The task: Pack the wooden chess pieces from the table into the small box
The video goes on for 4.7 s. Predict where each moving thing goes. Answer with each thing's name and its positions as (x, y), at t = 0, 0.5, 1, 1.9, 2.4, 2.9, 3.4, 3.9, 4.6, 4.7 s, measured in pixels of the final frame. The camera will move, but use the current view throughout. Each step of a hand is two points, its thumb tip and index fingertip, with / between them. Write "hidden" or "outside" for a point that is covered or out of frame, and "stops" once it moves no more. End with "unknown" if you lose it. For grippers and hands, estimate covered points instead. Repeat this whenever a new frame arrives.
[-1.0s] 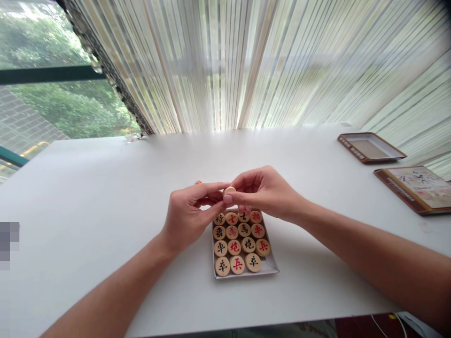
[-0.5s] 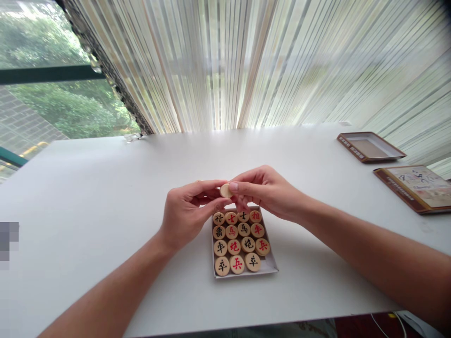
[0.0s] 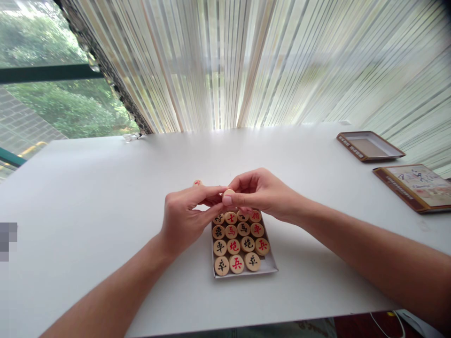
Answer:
round wooden chess piece with black 卒: (229, 195) (226, 196) (228, 195) (231, 194) (240, 206) (269, 237) (271, 263) (264, 263) (264, 259) (264, 258)
left hand: (230, 203)/(231, 192) (235, 208)/(231, 194) (234, 206)/(229, 191) (223, 198)/(230, 198) (230, 209)/(234, 207) (223, 201)/(233, 200) stops
right hand: (221, 211)/(227, 204) (223, 198)/(230, 207) (226, 206)/(227, 202) (229, 209)/(223, 196) (244, 217)/(242, 213) (271, 253)/(272, 246) (276, 275)/(274, 271) (274, 271)/(277, 279) (275, 265)/(272, 274) (275, 263)/(274, 274)

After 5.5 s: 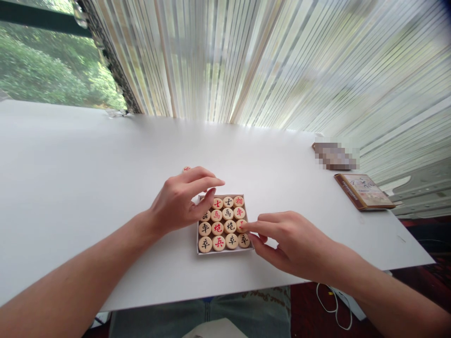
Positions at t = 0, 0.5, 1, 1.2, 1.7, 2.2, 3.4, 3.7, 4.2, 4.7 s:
round wooden chess piece with red 兵: (187, 170) (187, 170) (187, 170) (188, 168) (218, 174) (212, 164) (210, 160) (210, 159) (212, 161) (215, 164)
left hand: (212, 187)/(224, 188) (188, 162)/(196, 161) (188, 168)/(185, 165) (191, 172)/(188, 172) (218, 184)/(222, 178) (216, 177)/(216, 168) (215, 169)/(215, 162) (214, 171)/(213, 159) (219, 174)/(215, 164) (218, 182)/(222, 169)
right hand: (252, 234)/(245, 240) (250, 207)/(241, 213) (225, 155)/(221, 159) (225, 160)/(222, 162) (212, 163)/(212, 167) (212, 174)/(210, 168) (213, 167)/(212, 165) (214, 164)/(210, 161) (211, 173)/(204, 165) (210, 173)/(208, 176)

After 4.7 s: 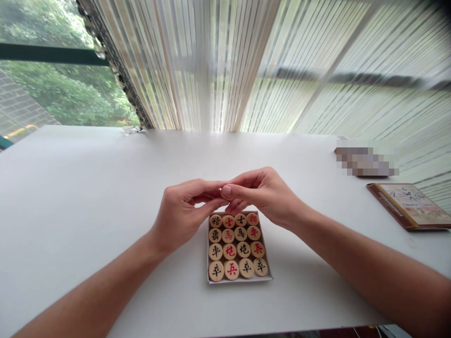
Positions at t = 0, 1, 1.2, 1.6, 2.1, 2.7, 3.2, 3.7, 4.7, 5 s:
right hand: (219, 193)/(218, 194) (220, 206)/(222, 198) (221, 209)/(220, 198) (222, 205)/(215, 196) (226, 205)/(216, 187) (226, 207)/(222, 185) (224, 205)/(223, 188) (224, 204)/(223, 189) (223, 205)/(213, 190) (219, 201)/(221, 199)

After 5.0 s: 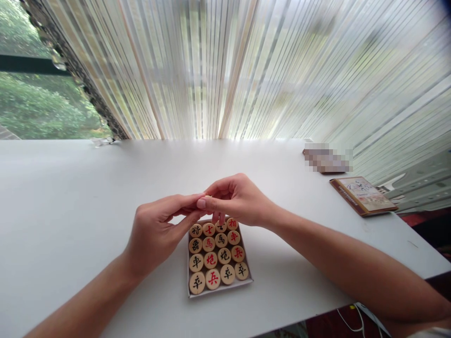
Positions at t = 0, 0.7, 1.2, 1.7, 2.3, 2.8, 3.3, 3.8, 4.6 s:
left hand: (203, 213)/(209, 199) (202, 210)/(203, 194) (205, 213)/(207, 198) (201, 209)/(202, 198) (201, 210)/(204, 196) (199, 205)/(199, 191) stops
right hand: (193, 212)/(198, 209) (195, 216)/(187, 201) (193, 212)/(192, 206) (193, 205)/(188, 204) (196, 200)/(190, 202) (196, 208)/(190, 194) (197, 215)/(189, 194) stops

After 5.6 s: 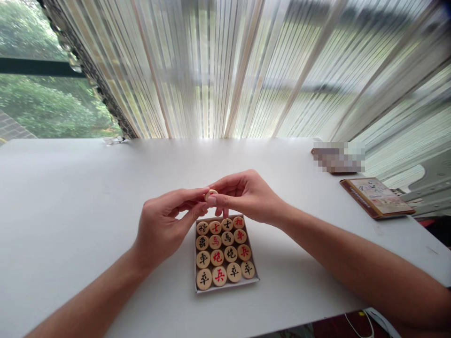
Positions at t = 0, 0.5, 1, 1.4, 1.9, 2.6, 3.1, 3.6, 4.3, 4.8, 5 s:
round wooden chess piece with red 兵: (211, 195) (210, 196) (207, 195) (213, 201) (210, 201) (211, 204) (211, 206) (209, 200) (212, 203) (219, 211) (235, 223)
left hand: (210, 206)/(211, 192) (209, 205)/(209, 190) (207, 202)/(208, 190) (214, 211)/(217, 196) (213, 212)/(213, 195) (213, 213)/(213, 203) (211, 216)/(215, 205) (209, 211)/(214, 192) (205, 206)/(212, 206) (205, 207)/(213, 207) (195, 201)/(206, 198)
right hand: (206, 211)/(200, 199) (207, 210)/(209, 196) (204, 210)/(203, 206) (204, 221)/(211, 210) (205, 202)/(209, 211) (203, 213)/(212, 217) (204, 217)/(218, 221) (209, 201)/(208, 210) (211, 220)/(206, 202) (214, 226)/(215, 216) (229, 237)/(231, 224)

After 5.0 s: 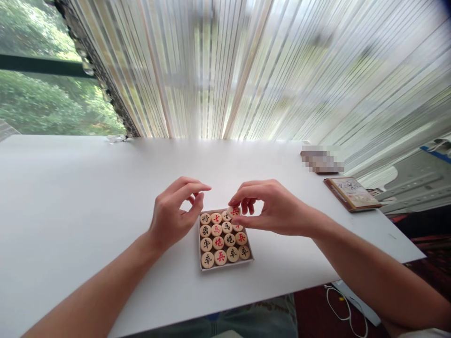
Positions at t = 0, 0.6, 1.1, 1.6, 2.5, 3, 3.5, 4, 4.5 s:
round wooden chess piece with red 兵: (235, 212) (252, 243) (247, 251) (244, 252) stops
brown printed Chinese chess box lid: (321, 161) (321, 161) (321, 161) (321, 161) (321, 161) (321, 161) (312, 159) (282, 160) (244, 209)
left hand: (201, 194)/(210, 191) (203, 196)/(212, 193) (203, 195)/(212, 193) (203, 196)/(212, 193) (205, 196)/(214, 194) (203, 193)/(210, 191) (189, 194)/(193, 190) (201, 203)/(199, 191) (205, 221)/(186, 182)
right hand: (230, 223)/(231, 214) (250, 254)/(252, 245) (249, 259)/(246, 251) (249, 257)/(244, 258) (269, 237)/(266, 239) (311, 168)/(312, 164) (303, 167)/(307, 162) (300, 166)/(292, 175) (282, 202)/(261, 200)

